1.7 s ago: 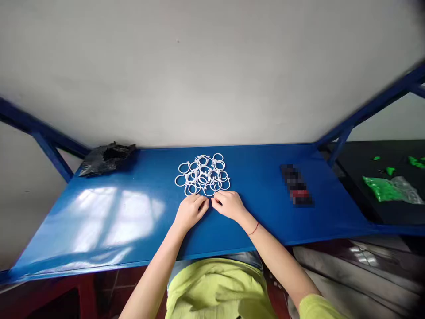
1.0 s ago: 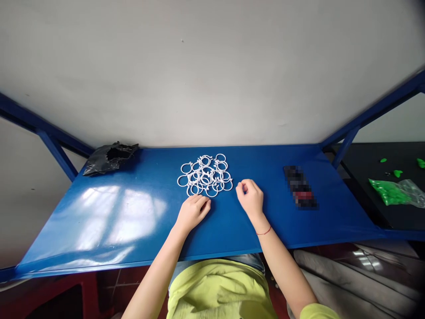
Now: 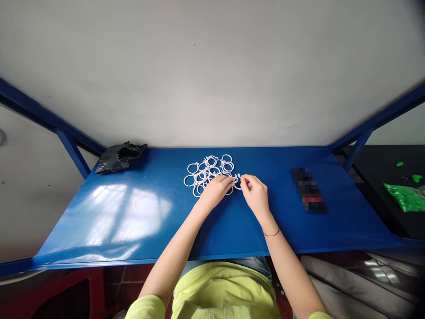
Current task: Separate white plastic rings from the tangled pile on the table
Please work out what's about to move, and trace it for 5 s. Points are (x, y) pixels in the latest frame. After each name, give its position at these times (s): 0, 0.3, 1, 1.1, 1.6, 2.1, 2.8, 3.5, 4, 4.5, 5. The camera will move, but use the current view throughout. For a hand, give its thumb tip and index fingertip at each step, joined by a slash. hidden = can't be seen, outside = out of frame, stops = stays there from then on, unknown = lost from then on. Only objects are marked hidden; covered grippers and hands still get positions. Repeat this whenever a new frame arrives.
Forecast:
white plastic ring: (238, 183) (235, 186) (222, 181) (222, 181) (222, 186) (221, 184) (242, 175) (261, 170) stops
white plastic ring: hidden hidden hidden hidden hidden hidden (227, 189) (227, 189) (224, 184) (220, 182) (220, 183)
left hand: (234, 184)/(235, 181) (230, 178)/(231, 178) (217, 181)/(219, 176) (217, 183)/(219, 177) (218, 185)/(221, 181) (218, 182)/(220, 179) (220, 184)/(222, 181) (224, 187)/(219, 189) (220, 183)/(220, 183) (216, 181)/(218, 178) (217, 183)/(220, 179)
right hand: (244, 178)/(240, 178) (240, 180)/(236, 183) (224, 181)/(221, 176) (225, 182)/(221, 177) (226, 184)/(219, 180) (226, 183)/(219, 178) (247, 173)/(243, 172) (257, 169)/(254, 170) (229, 181)/(224, 177) (224, 180)/(220, 179) (225, 182)/(218, 179)

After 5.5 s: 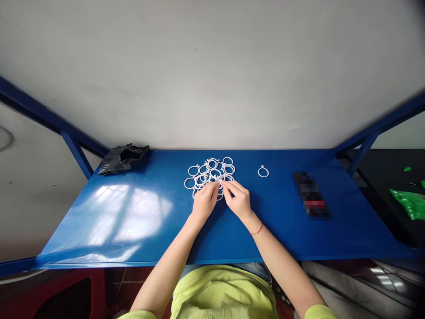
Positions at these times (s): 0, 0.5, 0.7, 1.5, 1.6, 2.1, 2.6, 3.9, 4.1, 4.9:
white plastic ring: (220, 187) (220, 184) (223, 184) (269, 172) stops
left hand: (218, 186)/(221, 183) (217, 183)/(217, 180) (219, 186)/(220, 181) (210, 182)/(211, 182) (209, 181)/(210, 182) (207, 181)/(210, 180) (220, 183)/(218, 177) (210, 179)/(211, 177) (209, 178)/(210, 176) (216, 181)/(216, 177)
right hand: (226, 186)/(217, 182) (224, 184)/(221, 180) (226, 184)/(223, 183) (275, 173)/(271, 174) (274, 173)/(271, 174) (233, 178)/(231, 173) (230, 175)/(226, 176) (230, 184)/(227, 183) (230, 185)/(226, 186) (226, 181)/(225, 175)

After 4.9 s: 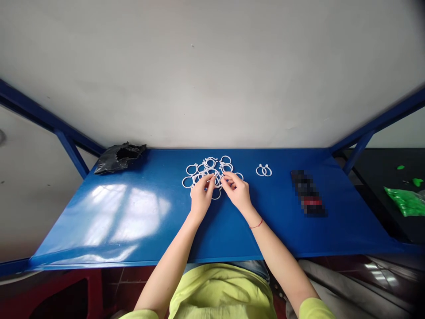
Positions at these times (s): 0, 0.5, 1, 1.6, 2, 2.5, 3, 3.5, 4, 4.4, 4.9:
white plastic ring: (219, 180) (220, 182) (220, 182) (219, 178) (219, 179) (235, 172) (253, 177) stops
white plastic ring: (238, 178) (238, 178) (238, 178) (238, 178) (238, 178) (238, 178) (238, 178) (236, 179) (224, 180) (223, 183) (221, 183)
right hand: (224, 180)/(223, 174) (224, 180)/(219, 177) (224, 180)/(218, 177) (223, 176)/(217, 172) (224, 177)/(218, 174) (241, 169)/(237, 169) (258, 173)/(255, 176) (238, 174)/(235, 176) (227, 178)/(223, 174) (226, 180)/(222, 178) (225, 181)/(220, 177)

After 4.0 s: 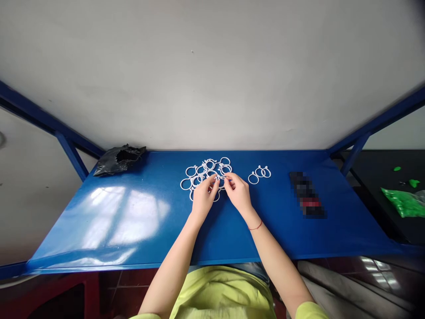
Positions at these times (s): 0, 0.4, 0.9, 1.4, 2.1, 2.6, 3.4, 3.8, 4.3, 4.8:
white plastic ring: (224, 182) (223, 185) (221, 184) (221, 185) (220, 184) (223, 185) (263, 181) stops
left hand: (219, 182)/(217, 175) (220, 184)/(219, 180) (220, 183)/(220, 177) (220, 184)/(221, 180) (218, 182)/(218, 174) (219, 184)/(220, 179) (204, 181)/(205, 178) (210, 182)/(206, 186) (210, 180)/(209, 181) (217, 184)/(219, 180)
right hand: (227, 179)/(223, 176) (226, 182)/(222, 179) (225, 183)/(220, 179) (225, 184)/(218, 181) (225, 184)/(219, 176) (225, 183)/(222, 179) (267, 179)/(265, 180) (263, 176)/(259, 176) (230, 180)/(227, 182) (227, 184)/(222, 179)

